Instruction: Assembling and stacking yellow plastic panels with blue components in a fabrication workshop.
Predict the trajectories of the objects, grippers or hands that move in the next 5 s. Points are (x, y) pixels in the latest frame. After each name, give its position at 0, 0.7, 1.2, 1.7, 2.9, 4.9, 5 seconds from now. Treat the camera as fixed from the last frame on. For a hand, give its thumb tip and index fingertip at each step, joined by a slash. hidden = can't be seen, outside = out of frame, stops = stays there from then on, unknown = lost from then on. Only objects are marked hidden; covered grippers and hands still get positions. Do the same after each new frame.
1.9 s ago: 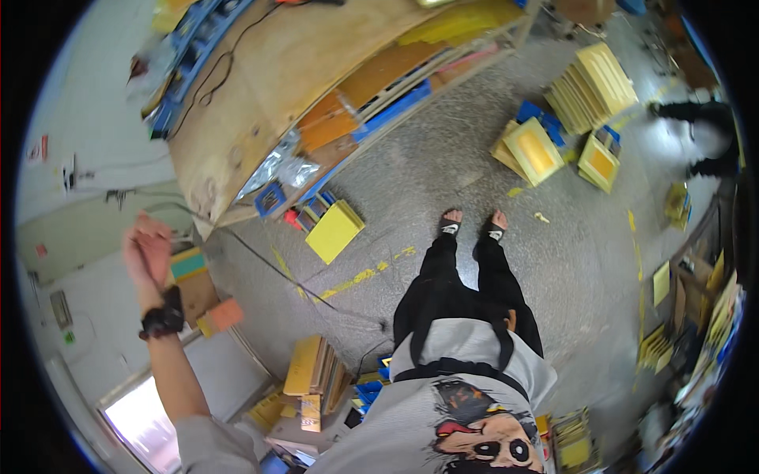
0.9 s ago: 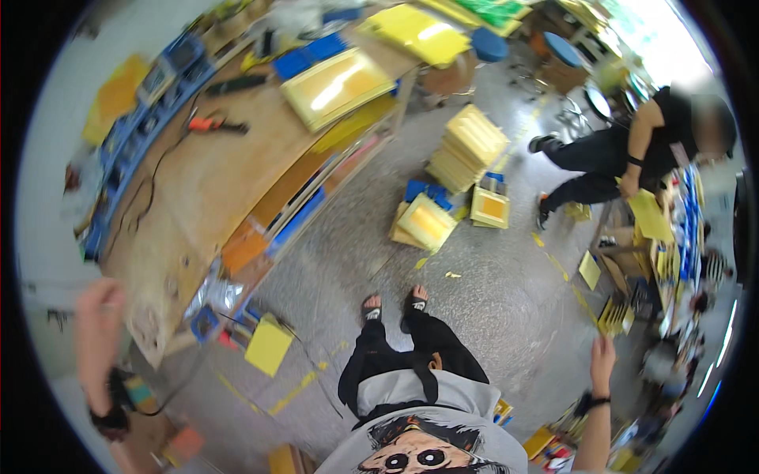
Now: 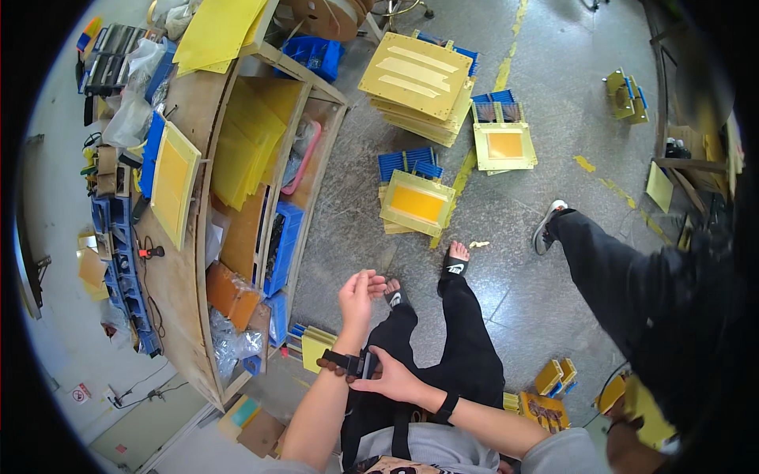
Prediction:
small yellow fixture with orange center and blue connector: (417, 203) (417, 203) (415, 202) (505, 239) (474, 212) stops
yellow taped fixture with two blue connector banks: (390, 219) (390, 219) (390, 219) (390, 219) (390, 219) (410, 206) (411, 207)
left hand: (360, 274)/(370, 273) (382, 264)/(383, 263) (386, 195)/(384, 196) (363, 216)/(364, 215) (384, 229)/(382, 226) (382, 207)/(386, 206) (382, 211)/(386, 210)
right hand: (352, 384)/(366, 353) (407, 290)/(409, 285) (447, 205)/(445, 213) (529, 239)/(521, 244) (437, 219)/(436, 213) (434, 202)/(439, 204) (438, 200)/(441, 206)

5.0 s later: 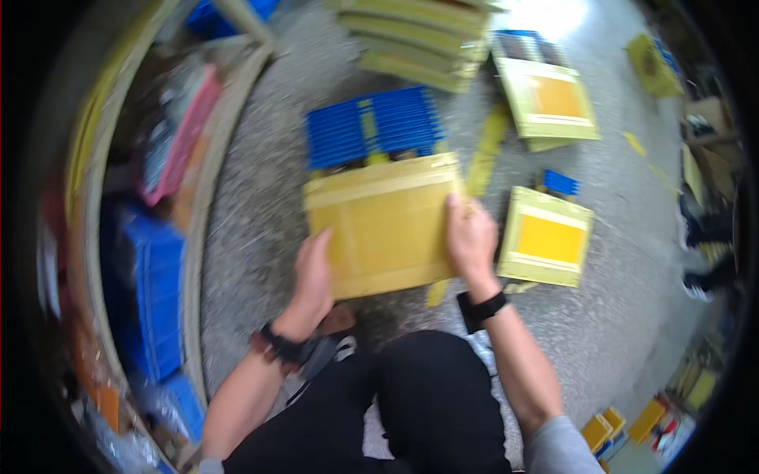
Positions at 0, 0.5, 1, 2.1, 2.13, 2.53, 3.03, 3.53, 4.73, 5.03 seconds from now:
yellow taped fixture with two blue connector banks: (384, 223) (487, 255) (557, 248) stops
strip of beige masking tape: hidden (401, 256) (401, 256) (401, 256) (401, 256) (452, 251) (500, 277) (505, 272) (486, 268) (320, 270)
left hand: (317, 234)/(328, 232) (337, 263)/(341, 241) (320, 239)/(303, 230) (380, 279)/(380, 244) (380, 279)/(380, 245) (376, 281)/(374, 245) (379, 281)/(377, 245) (380, 280)/(380, 244) (379, 280)/(379, 243) (364, 265)/(361, 237)
right hand: (447, 198)/(452, 214) (559, 247)/(542, 258) (600, 266)/(587, 271) (456, 263)/(452, 254) (457, 263)/(452, 254) (449, 264)/(449, 253) (452, 264)/(454, 258) (450, 261)/(457, 257) (441, 263)/(446, 259) (354, 282)/(363, 297)

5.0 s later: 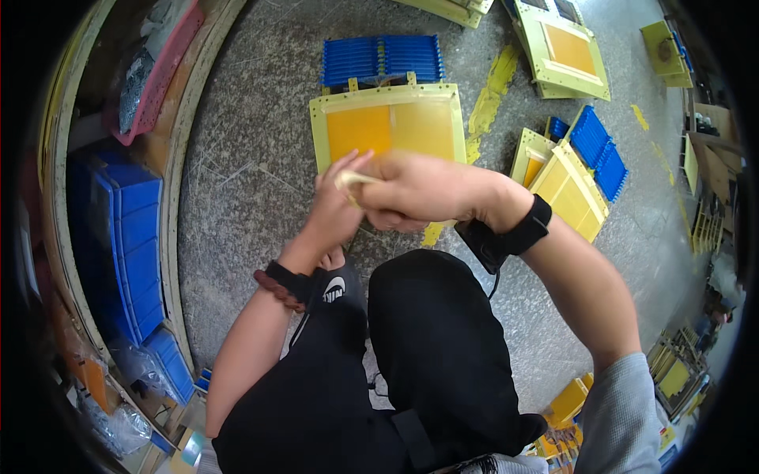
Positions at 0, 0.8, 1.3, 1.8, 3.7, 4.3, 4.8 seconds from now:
yellow fixture with two-tone orange and tan center: (389, 134) (389, 134) (389, 134) (371, 93) hidden hidden hidden
strip of beige masking tape: (352, 180) (464, 178) (472, 163) hidden hidden hidden hidden
left hand: (375, 195)/(372, 166) (345, 187)/(340, 177) (294, 158)/(298, 153) (252, 105)/(276, 105) unknown
right hand: (372, 209)/(379, 227) (462, 183)/(471, 170) (468, 164)/(486, 148) (448, 72)/(461, 96) unknown

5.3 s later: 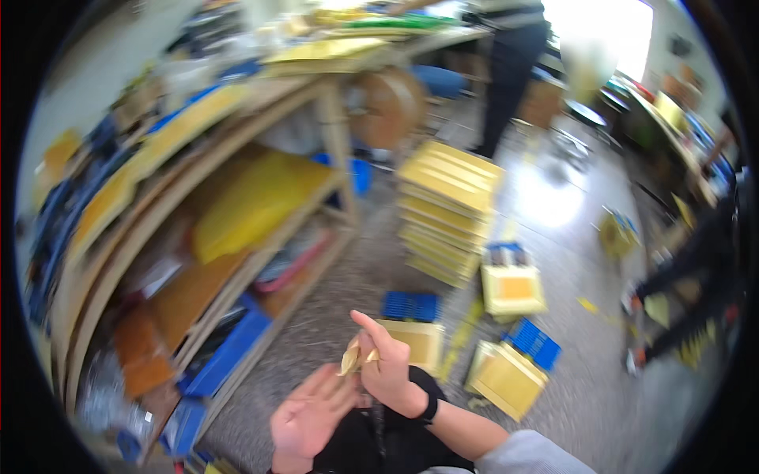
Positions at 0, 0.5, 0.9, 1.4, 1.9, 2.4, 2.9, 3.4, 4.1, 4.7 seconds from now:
yellow fixture with orange center and exposed wires: (514, 288) (514, 288) (514, 288) (514, 288) (528, 296) (556, 263) (537, 267) (423, 284) (200, 54) (211, 99)
strip of beige masking tape: (353, 357) (438, 360) hidden hidden hidden hidden hidden hidden hidden hidden
left hand: (304, 389)/(340, 374) (379, 368)/(413, 357) (381, 367)/(429, 362) (354, 415)/(350, 397) (346, 423)/(339, 412) (370, 406)/(359, 398) (415, 383)/(398, 380) (359, 345)/(374, 346) (117, 120)/(144, 138) (162, 118)/(174, 123)
right hand: (362, 349)/(357, 319) (391, 390)/(404, 359) (430, 389)/(430, 366) (526, 320)/(517, 325) (533, 311)/(526, 312) (565, 273)/(558, 274) unknown

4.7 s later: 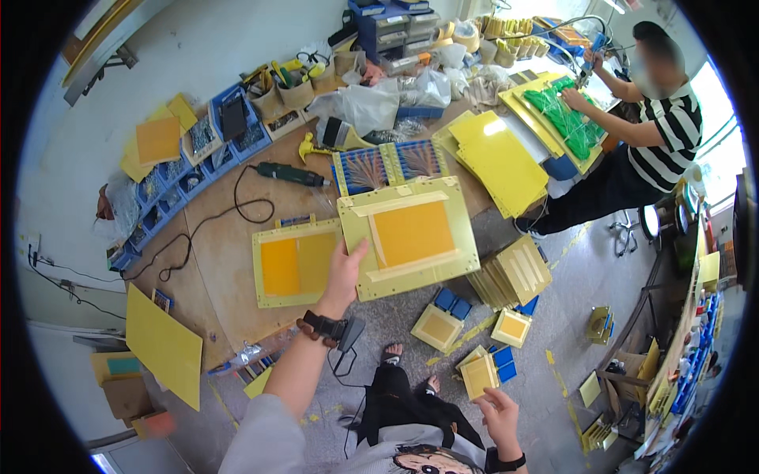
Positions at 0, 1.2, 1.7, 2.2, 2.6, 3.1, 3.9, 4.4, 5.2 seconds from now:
yellow fixture with orange center and exposed wires: (409, 235) (409, 216) stops
yellow fixture with taped orange center and two blue connector banks: (511, 327) (511, 327) (511, 327) (511, 327) (515, 326) (536, 326) (589, 363) (586, 390) (233, 329)
left hand: (366, 242)/(368, 232) (239, 263)/(232, 261) (297, 409)/(285, 410) (276, 464)/(266, 464) (279, 468)/(268, 466) (291, 459)/(282, 455) (558, 368)/(550, 352) (546, 416)/(537, 396) (198, 342)/(199, 330)
right hand: (481, 404)/(483, 392) (489, 417)/(483, 418) (476, 382)/(472, 380) (485, 336)/(487, 338) (496, 332)/(495, 335) (527, 336)/(525, 336) (556, 404)/(553, 400) (554, 431)/(550, 424) (453, 416)/(453, 415)

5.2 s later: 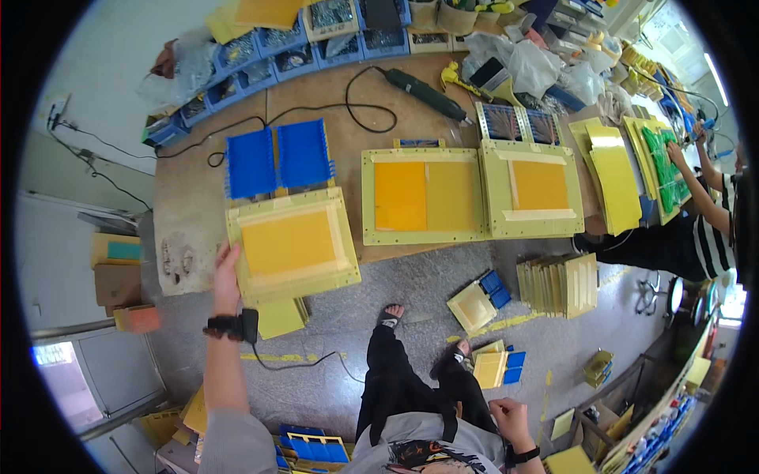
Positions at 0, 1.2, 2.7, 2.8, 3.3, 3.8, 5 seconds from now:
yellow fixture with two-tone orange and tan center: (425, 196) (430, 199) (311, 186) (311, 186) hidden hidden hidden
yellow fixture with taped orange center and two blue connector banks: (292, 245) (314, 227) (274, 230) (274, 230) hidden hidden hidden
yellow fixture with three tape strips: hidden hidden (578, 285) (583, 283) (519, 302) (485, 301) (544, 311)
left hand: (237, 249)/(241, 235) (260, 227)/(261, 222) (325, 459)/(314, 451) (336, 465)/(324, 458) (337, 445)/(324, 437) unknown
right hand: (494, 407)/(492, 405) (435, 231)/(436, 237) (573, 305)/(565, 310) (580, 303)/(573, 306) (527, 318)/(521, 322) (488, 313)/(486, 318) (564, 315)/(569, 313)

